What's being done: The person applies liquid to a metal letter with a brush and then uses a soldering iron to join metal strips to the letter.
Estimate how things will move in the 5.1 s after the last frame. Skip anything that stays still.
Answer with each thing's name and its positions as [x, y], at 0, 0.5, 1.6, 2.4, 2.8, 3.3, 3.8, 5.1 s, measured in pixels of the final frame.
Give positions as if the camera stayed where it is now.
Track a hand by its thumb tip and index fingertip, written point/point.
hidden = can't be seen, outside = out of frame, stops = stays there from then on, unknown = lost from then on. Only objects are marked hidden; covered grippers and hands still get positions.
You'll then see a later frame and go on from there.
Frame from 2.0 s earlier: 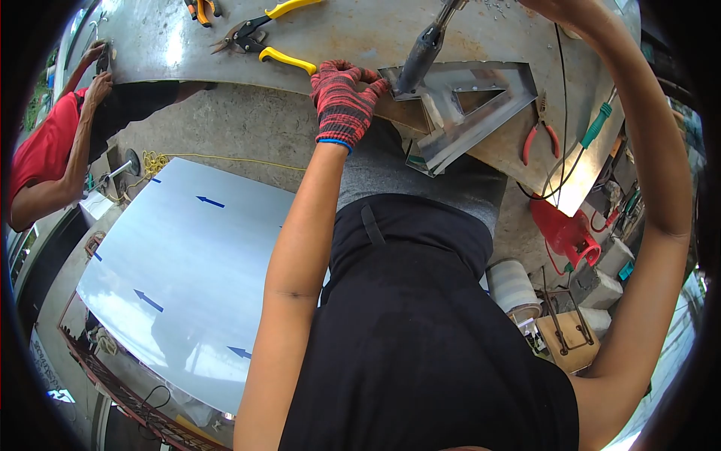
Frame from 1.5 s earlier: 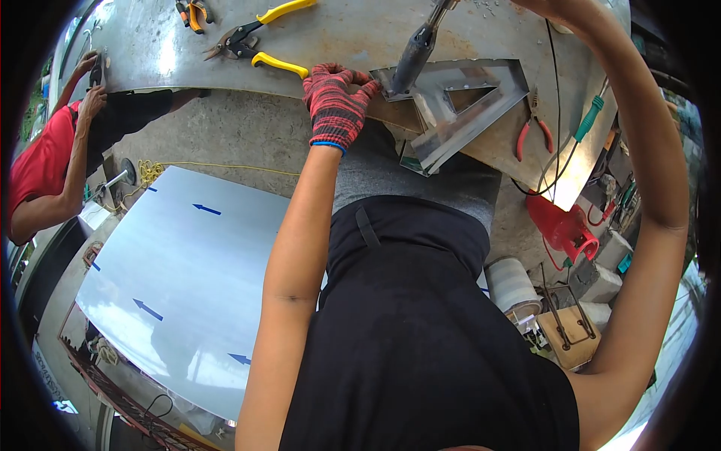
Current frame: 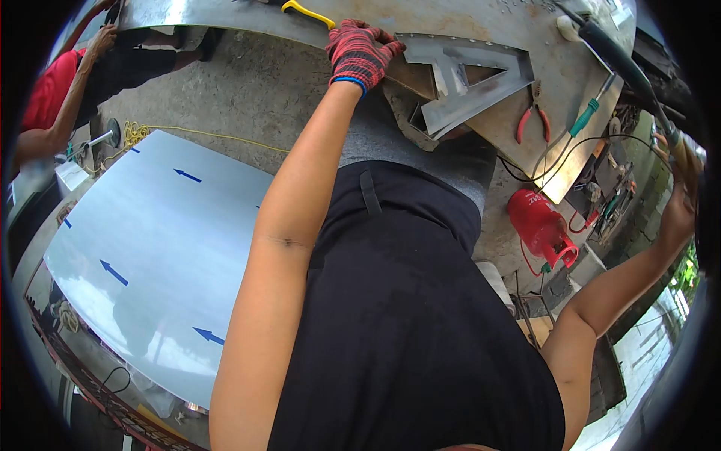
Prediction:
large soldering iron with wooden handle: [636, 85] [631, 194] [609, 109] [615, 109] [614, 119] stops
left hand: [399, 49]/[386, 42] [393, 45]/[377, 38] [396, 48]/[382, 40] [376, 73]/[364, 62] [369, 131]/[364, 121] [373, 148]/[369, 139] [373, 147]/[369, 139] [402, 147]/[393, 136]
right hand: [681, 165]/[688, 146] [619, 201]/[631, 203] [598, 130]/[598, 130] [616, 138]/[617, 143] [588, 145]/[590, 135] [488, 178]/[491, 157] [488, 171]/[489, 157] [472, 178]/[472, 167]

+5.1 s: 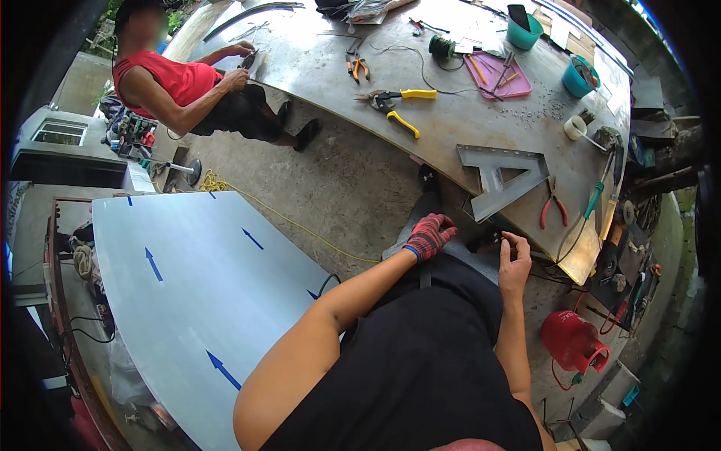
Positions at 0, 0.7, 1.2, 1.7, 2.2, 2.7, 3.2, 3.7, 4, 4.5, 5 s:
right hand: [505, 241]/[505, 235] [495, 242]/[493, 236] [491, 245]/[490, 240] [485, 244]/[484, 238] [481, 244]/[479, 237] stops

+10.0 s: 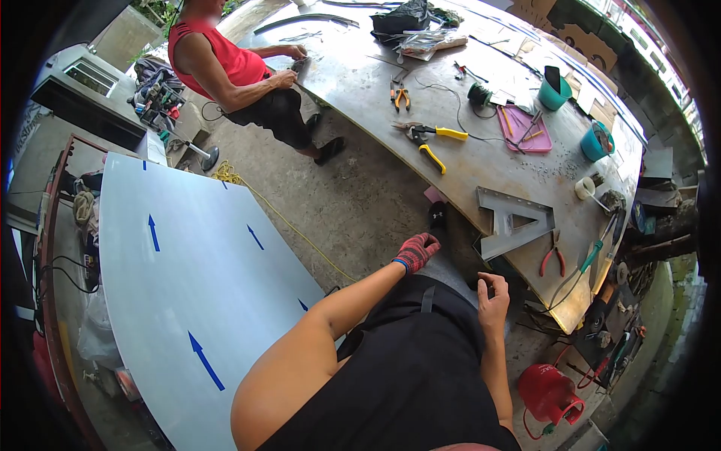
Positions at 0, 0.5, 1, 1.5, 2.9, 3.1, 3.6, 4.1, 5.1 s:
left hand: [439, 245]/[435, 244] [443, 263]/[440, 259] [443, 264]/[440, 260] [443, 266]/[440, 261] [452, 264]/[448, 259] unknown

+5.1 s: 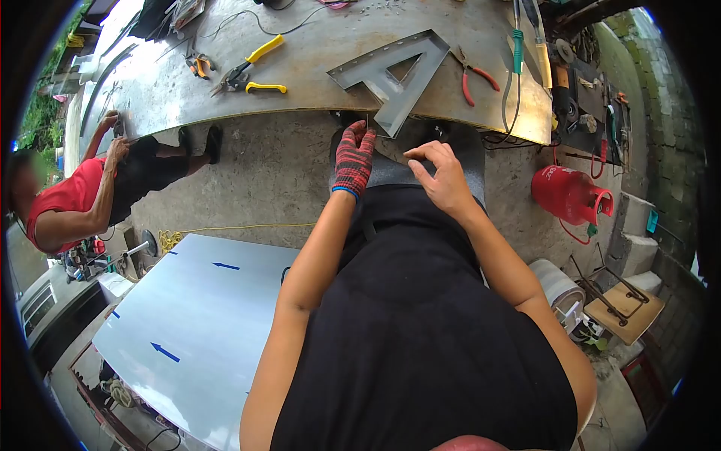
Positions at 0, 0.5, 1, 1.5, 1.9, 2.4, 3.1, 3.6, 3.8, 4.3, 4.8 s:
sheet-metal letter A: [397, 77] [397, 77] [397, 77] [393, 80] [392, 83] [385, 80] [381, 99] stops
left hand: [372, 129]/[365, 122] [338, 110]/[328, 102] [351, 92]/[340, 73] [354, 94]/[349, 80] [349, 76]/[349, 62] [356, 79]/[345, 70] [359, 78]/[355, 73] stops
right hand: [413, 164]/[409, 156] [431, 129]/[430, 120] [406, 103]/[403, 92] [398, 87]/[393, 73] [405, 80]/[395, 62] [392, 91]/[392, 70] [408, 89]/[407, 82] stops

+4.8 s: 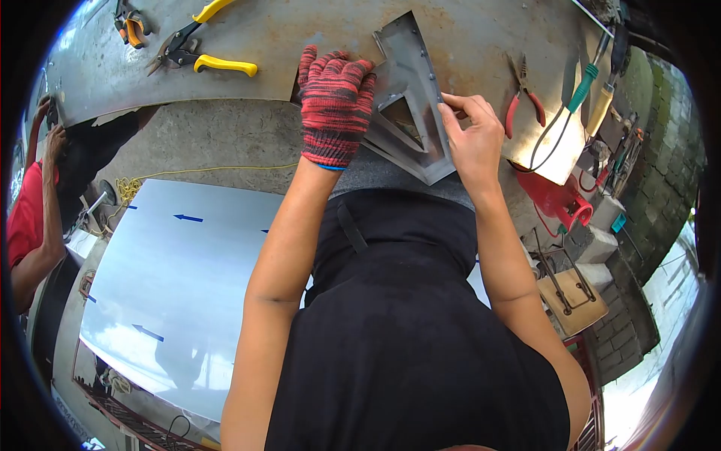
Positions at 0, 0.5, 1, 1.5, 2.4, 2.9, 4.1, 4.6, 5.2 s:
left hand: [372, 76]/[370, 65] [362, 82]/[353, 71] [361, 83]/[355, 76] [359, 88]/[357, 77] [353, 91]/[357, 75] [368, 75]/[358, 66] [368, 79]/[359, 68] [370, 81]/[363, 73] [368, 86]/[362, 71]
right hand: [444, 108]/[445, 98] [441, 108]/[444, 100] [442, 108]/[446, 92] [401, 74]/[394, 55] [384, 68]/[389, 53] [384, 68]/[389, 56] [393, 70]/[388, 57] stops

